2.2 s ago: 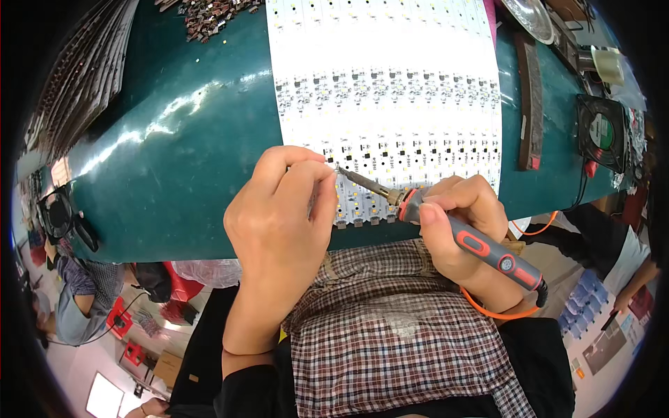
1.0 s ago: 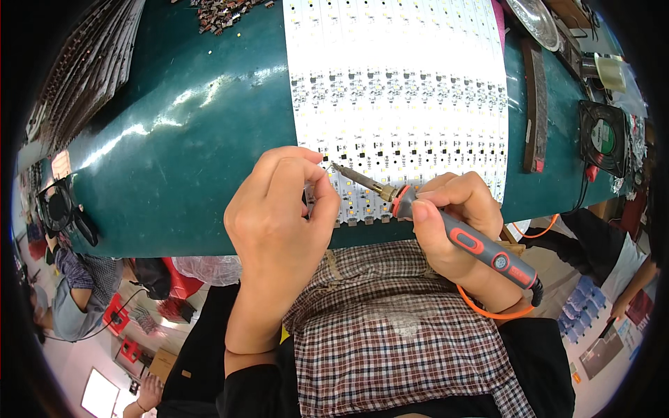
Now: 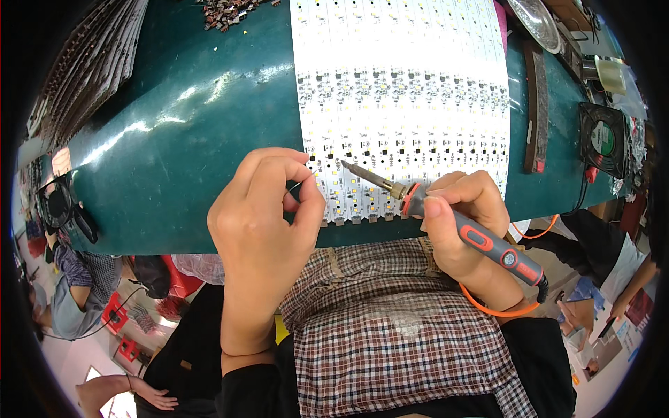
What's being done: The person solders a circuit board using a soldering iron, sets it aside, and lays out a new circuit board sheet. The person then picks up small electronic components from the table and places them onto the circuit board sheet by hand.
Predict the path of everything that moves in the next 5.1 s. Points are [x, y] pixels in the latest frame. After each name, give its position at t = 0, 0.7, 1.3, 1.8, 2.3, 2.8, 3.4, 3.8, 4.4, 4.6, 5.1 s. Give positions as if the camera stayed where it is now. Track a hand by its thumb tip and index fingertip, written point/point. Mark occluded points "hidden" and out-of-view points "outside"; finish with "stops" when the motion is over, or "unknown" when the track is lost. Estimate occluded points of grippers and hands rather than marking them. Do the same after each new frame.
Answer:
grey and red soldering iron: [447, 219] [430, 216] [431, 216] [433, 216] [557, 136] [538, 134] [592, 170] [584, 168] [585, 160] stops
white LED circuit board with pink back: [405, 96] [405, 96] [405, 96] [405, 96] [405, 96] [407, 85] [451, 249] [440, 239] [427, 233] [423, 230] [424, 220]
thin solder wire: [301, 182] [316, 169] [320, 166] [291, 181] [279, 138] [285, 121] hidden hidden hidden hidden hidden
left hand: [302, 179]/[300, 178] [304, 175]/[303, 172] [307, 175]/[303, 175] [301, 175]/[299, 173] [277, 141]/[264, 135] [295, 125]/[288, 104] [274, 173]/[274, 162] [280, 170]/[263, 146] [299, 130]/[299, 105] [294, 131]/[296, 106] [294, 130]/[292, 108]
right hand: [415, 202]/[435, 199] [392, 204]/[415, 199] unknown

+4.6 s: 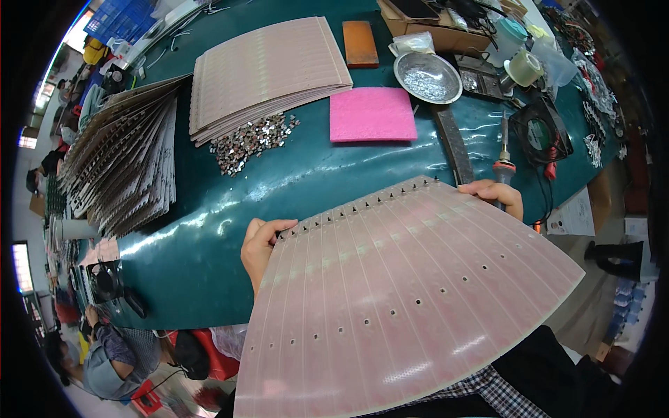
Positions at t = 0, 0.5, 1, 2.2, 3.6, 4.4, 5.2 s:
grey and red soldering iron: [504, 175] [501, 176] [513, 161] hidden [497, 134] stops
white LED circuit board with pink back: [385, 286] [384, 279] [325, 109] [105, 135] hidden hidden hidden
pink circuit board sheet: [270, 69] [270, 69] [270, 69] [270, 69] [260, 57] [357, 220] [378, 211]
pink circuit board sheet: hidden hidden hidden hidden hidden [271, 257] [292, 246]
left hand: [293, 238]/[291, 220] [293, 237]/[288, 222] [234, 231]/[229, 222] [59, 157]/[59, 164] [192, 105]/[188, 117] [302, 312]/[292, 294] [295, 310]/[289, 291]
right hand: [471, 215]/[480, 192] [461, 213]/[475, 194] [496, 138]/[500, 130] [441, 100]/[431, 91] [330, 51]/[335, 51] [454, 224]/[451, 193] [438, 147]/[433, 132]

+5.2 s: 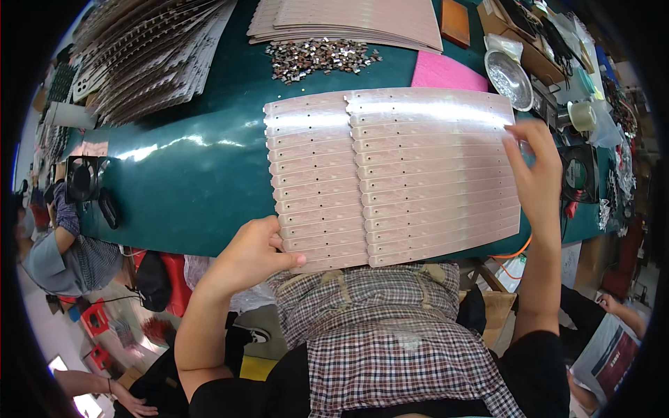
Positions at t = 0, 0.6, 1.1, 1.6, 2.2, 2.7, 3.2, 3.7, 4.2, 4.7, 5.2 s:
thin solder wire: hidden hidden [245, 197] hidden hidden [252, 211] [253, 208] [252, 212] [253, 197] stops
small metal component: hidden [386, 58] [432, 66] [437, 73] [440, 78] [441, 70] [425, 76] [403, 90] [393, 90] stops
small metal component: hidden hidden hidden hidden [306, 88] [316, 105] stops
left hand: [306, 257]/[302, 233] [277, 129]/[266, 126] [301, 76]/[289, 76] [289, 75]/[281, 77] [300, 90]/[295, 91] [310, 101]/[305, 101] [318, 93]/[310, 92] [320, 100]/[314, 99] [311, 90]/[300, 71] [319, 69]/[310, 66] [333, 69]/[319, 65]
right hand: [510, 142]/[510, 127] [388, 60]/[393, 57] [439, 71]/[436, 65] [440, 77]/[442, 71] [443, 80]/[448, 76] [442, 72]/[449, 69] [429, 80]/[435, 75] [411, 94]/[409, 90] [401, 91]/[401, 89] [401, 95]/[400, 90] [394, 83]/[399, 79]

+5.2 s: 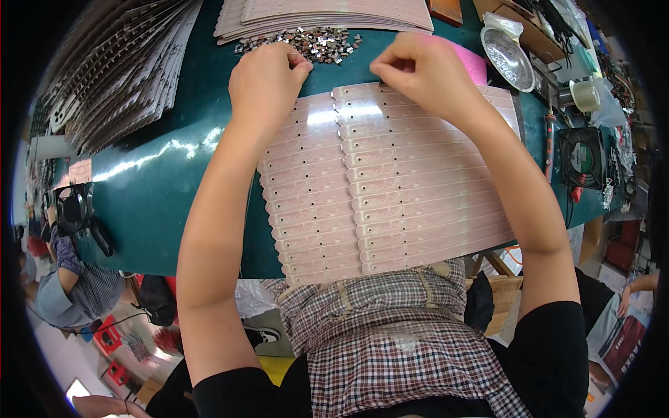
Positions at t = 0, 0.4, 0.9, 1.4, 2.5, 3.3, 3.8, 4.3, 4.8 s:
thin solder wire: [238, 216] [237, 217] [241, 214] [238, 222] [229, 217] hidden hidden [252, 210] [246, 211]
small metal component: [310, 65] [290, 101] [295, 109] stops
small metal component: hidden [341, 58] [384, 40] [407, 74] [384, 92] stops
small metal component: hidden hidden hidden hidden hidden hidden [357, 59] [393, 70] [389, 105]
small metal component: hidden hidden hidden hidden hidden hidden hidden [311, 58] [291, 66]
left hand: [309, 63]/[294, 59] [287, 102]/[277, 103] [292, 109]/[284, 111] [293, 111]/[283, 107] [266, 76]/[255, 77] [326, 66]/[316, 59] [318, 56]/[313, 49] [305, 60]/[300, 54] [288, 72]/[285, 64]
right hand: [379, 71]/[384, 66] [344, 61]/[351, 58] [394, 47]/[390, 39] [416, 80]/[411, 67] [392, 88]/[392, 85] [385, 59]/[383, 53] [364, 57]/[367, 51] [403, 72]/[397, 67] [396, 105]/[397, 101]

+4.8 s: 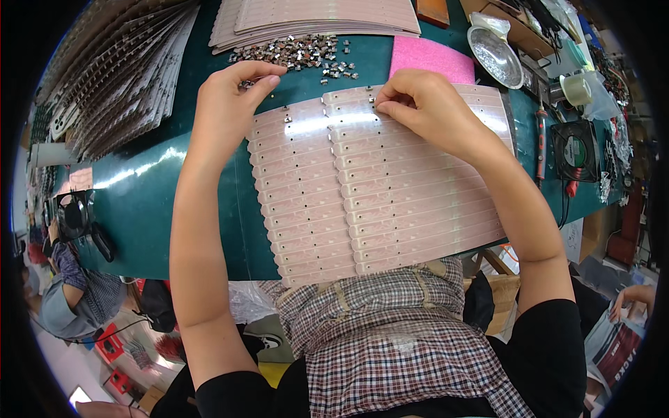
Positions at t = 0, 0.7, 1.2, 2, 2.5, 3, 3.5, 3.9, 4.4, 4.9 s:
thin solder wire: [243, 215] [234, 216] [233, 213] [240, 234] [245, 247] [243, 242] [242, 237] [238, 105] [204, 111] [230, 100]
small metal component: [282, 74] [267, 108] [260, 114] [288, 130] stops
small metal component: hidden hidden hidden [378, 66] [392, 106] [384, 117] [377, 119] [376, 122] stops
left hand: [280, 80]/[276, 72] [260, 103]/[264, 101] [255, 116]/[261, 108] [283, 129]/[280, 128] [283, 126]/[277, 127] [287, 130]/[281, 129] [256, 106]/[261, 112] [225, 66]/[255, 60] [299, 71]/[291, 63] [322, 83]/[309, 79]
right hand: [384, 107]/[386, 104] [382, 113]/[385, 109] [376, 68]/[379, 63] [388, 70]/[385, 64] [402, 106]/[398, 100] [392, 119]/[393, 113] [387, 117]/[387, 113] [387, 118]/[386, 114] [382, 120]/[386, 115] [350, 74]/[356, 69]

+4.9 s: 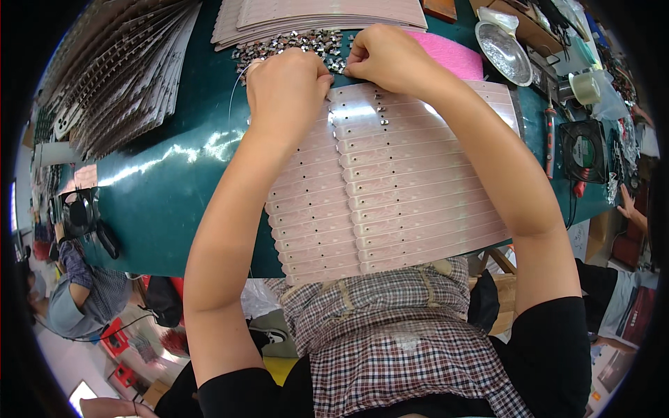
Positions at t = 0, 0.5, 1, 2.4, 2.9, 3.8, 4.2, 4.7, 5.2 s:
thin solder wire: [232, 97] [201, 164] hidden [195, 149] [236, 100] [233, 92] [224, 94] [220, 172] [227, 257]
small metal component: [331, 77] [292, 135] [296, 137] stops
small metal component: [346, 70] [384, 87] [394, 121] [387, 129] [383, 137] stops
small metal component: hidden hidden hidden hidden hidden [372, 47] [387, 146] [387, 145] [389, 150]
small metal component: hidden hidden hidden hidden hidden hidden [309, 55] [295, 60] [281, 127]
left hand: [326, 79]/[312, 75] [286, 139]/[278, 136] [290, 137]/[282, 136] [283, 122]/[274, 120] [327, 71]/[323, 66] [318, 61]/[310, 53] [309, 58]/[299, 53] [289, 64]/[285, 56] [276, 128]/[272, 126]
right hand: [354, 70]/[361, 64] [398, 89]/[390, 80] [406, 122]/[399, 115] [394, 128]/[396, 122] [392, 140]/[396, 138] [377, 49]/[379, 47] [396, 148]/[398, 144] [396, 145]/[398, 141] [396, 147]/[403, 141]

